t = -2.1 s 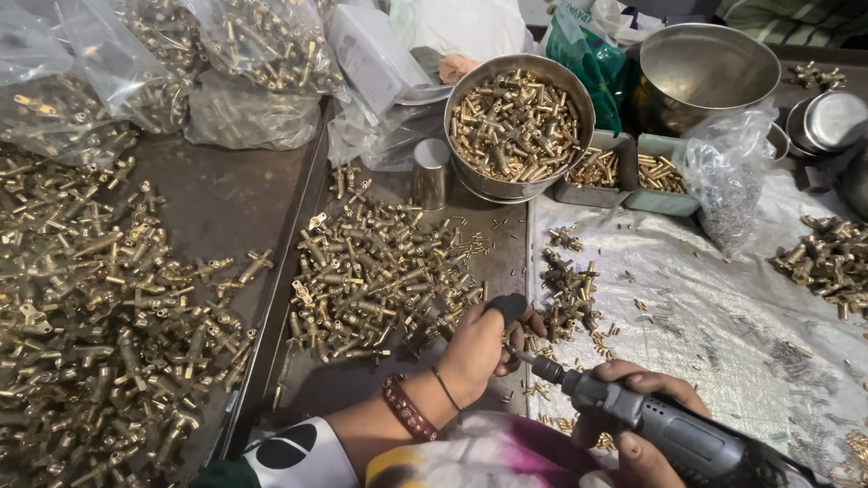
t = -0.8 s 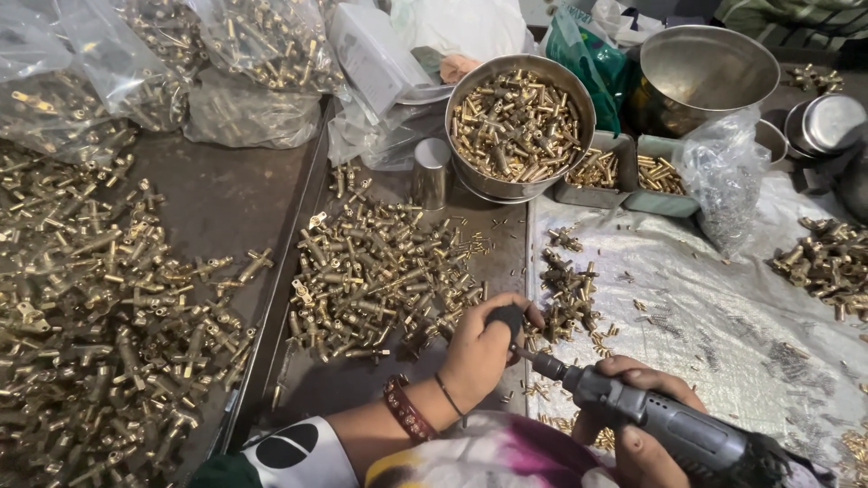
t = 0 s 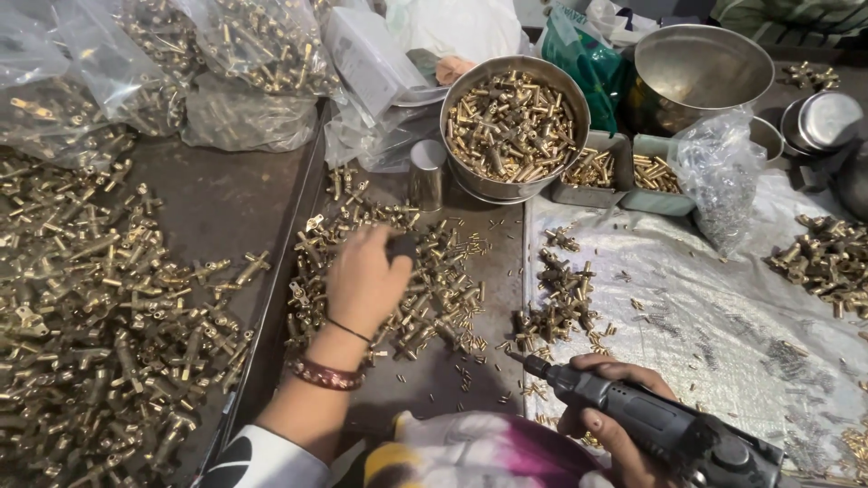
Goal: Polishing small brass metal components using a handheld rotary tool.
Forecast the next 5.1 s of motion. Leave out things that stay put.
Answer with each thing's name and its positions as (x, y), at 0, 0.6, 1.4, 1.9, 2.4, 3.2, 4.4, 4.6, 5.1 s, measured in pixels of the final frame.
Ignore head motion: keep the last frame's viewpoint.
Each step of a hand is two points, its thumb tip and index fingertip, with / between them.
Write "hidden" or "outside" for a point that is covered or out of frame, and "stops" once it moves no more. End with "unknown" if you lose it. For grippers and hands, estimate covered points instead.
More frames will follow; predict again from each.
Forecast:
gray handheld rotary tool: (658, 423) (640, 424) (634, 426) (634, 428) (636, 433) (641, 431) (672, 422) (675, 420) (676, 414)
small brass fitting: hidden hidden hidden hidden hidden (486, 322) (497, 345) (497, 342) (501, 349)
left hand: (401, 256)/(404, 239) (399, 284)/(391, 246) (475, 327)/(473, 286) (510, 363)/(518, 322) (514, 358)/(534, 310) (495, 299)/(508, 307) (507, 312)/(521, 338) (504, 308)/(521, 338) (503, 315)/(528, 331)
right hand: (587, 416)/(603, 377) (572, 417)/(589, 380) (570, 425)/(586, 386) (569, 427)/(586, 386) (570, 431)/(588, 391) (577, 426)/(594, 388) (620, 425)/(628, 371) (631, 426)/(631, 368) (637, 421)/(631, 367)

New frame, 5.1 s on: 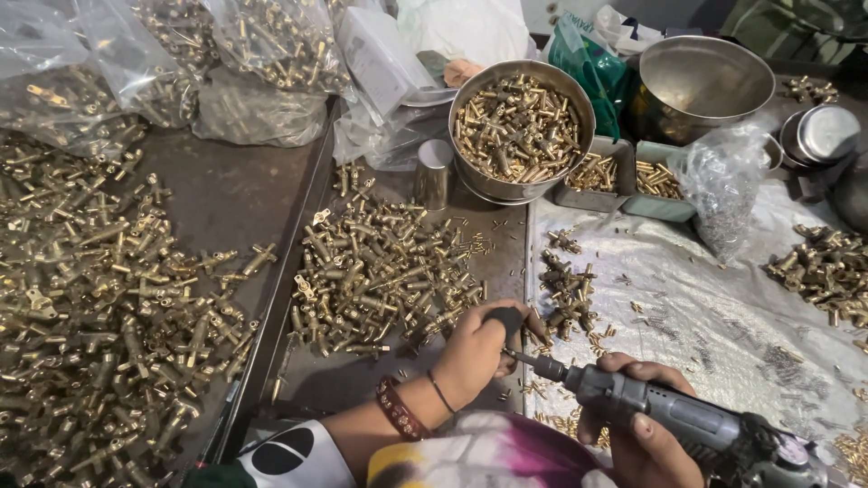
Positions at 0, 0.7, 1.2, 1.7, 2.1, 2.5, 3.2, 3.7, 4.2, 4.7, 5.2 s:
gray handheld rotary tool: (681, 416) (626, 423) (606, 424) (604, 411) (630, 410) (650, 411) (653, 390) (666, 387) (667, 396) (683, 424) (666, 416)
small brass fitting: hidden hidden hidden (469, 308) (458, 333) (469, 341) (462, 368) (480, 371) (489, 371) hidden hidden
left hand: (510, 314)/(534, 330) (402, 291)/(410, 284) (460, 354)/(468, 350) (456, 327)/(472, 300) (460, 310)/(471, 315) (471, 310)/(488, 334) (459, 341)/(488, 343) (469, 349)/(498, 337) (482, 351)/(510, 343) (492, 343)/(509, 317) (505, 341)/(516, 330)
right hand: (642, 422)/(636, 369) (559, 426)/(571, 387) (541, 427)/(555, 387) (545, 419)/(560, 378) (567, 419)/(579, 374) (591, 423)/(598, 366) (627, 388)/(600, 348) (637, 375)/(608, 347) (636, 393)/(615, 356) (643, 411)/(636, 377) (612, 407)/(617, 373)

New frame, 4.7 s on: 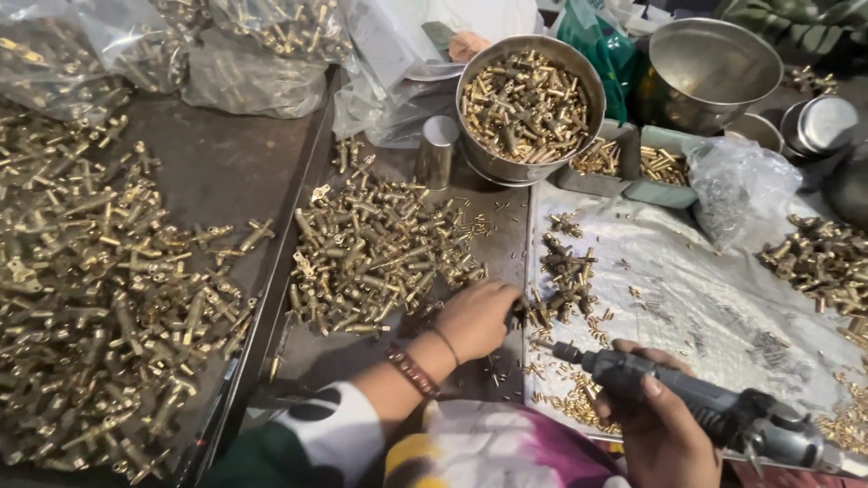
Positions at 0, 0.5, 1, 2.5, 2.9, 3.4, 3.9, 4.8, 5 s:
gray handheld rotary tool: (692, 397) (676, 389) (649, 368) (667, 385) (680, 401) (673, 381) (634, 402) (664, 367) (672, 365)
small brass fitting: hidden (507, 330) (495, 309) (493, 308) (496, 322) hidden hidden hidden hidden
left hand: (499, 319)/(516, 294) (511, 317)/(521, 307) (497, 286)/(514, 304) (496, 270)/(525, 293) (510, 283)/(534, 308) (423, 244)/(423, 224) (530, 298)/(539, 290) (506, 274)/(517, 290) (506, 270)/(518, 286)
right hand: (653, 385)/(646, 353) (623, 381)/(628, 348) (594, 371)/(608, 326) (611, 391)/(622, 341) (612, 409)/(623, 356) (609, 378)/(634, 337) (575, 401)/(596, 361) (605, 368)/(621, 326) (623, 375)/(632, 325)

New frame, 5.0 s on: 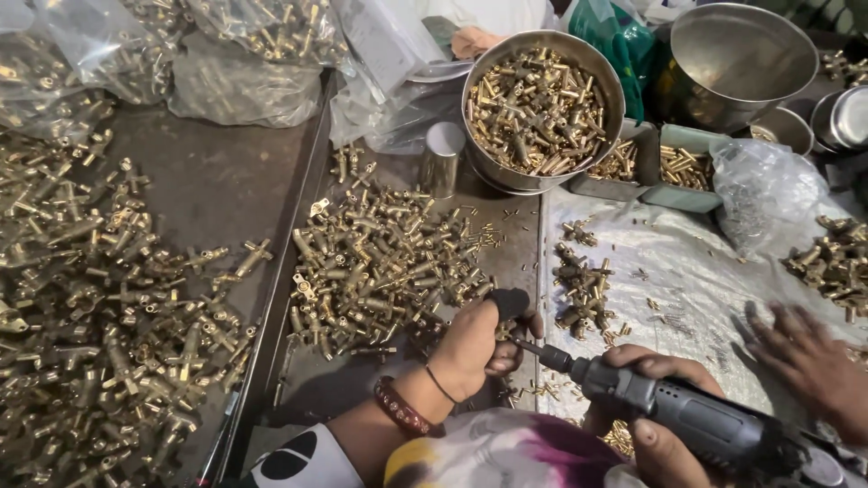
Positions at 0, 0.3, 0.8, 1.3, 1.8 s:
gray handheld rotary tool: (697, 418) (704, 437) (637, 468) (636, 466) (635, 425)
small brass fitting: (506, 331) (508, 335) (507, 342) (503, 348) hidden
left hand: (514, 299)/(528, 317) (522, 303)/(543, 333) (531, 316)/(552, 349) (530, 323)/(548, 351) (407, 266)/(413, 247)
right hand: (643, 426)/(652, 367) (635, 445)/(653, 389) (631, 467)/(619, 446) (627, 469)/(607, 453) (565, 425)/(576, 377)

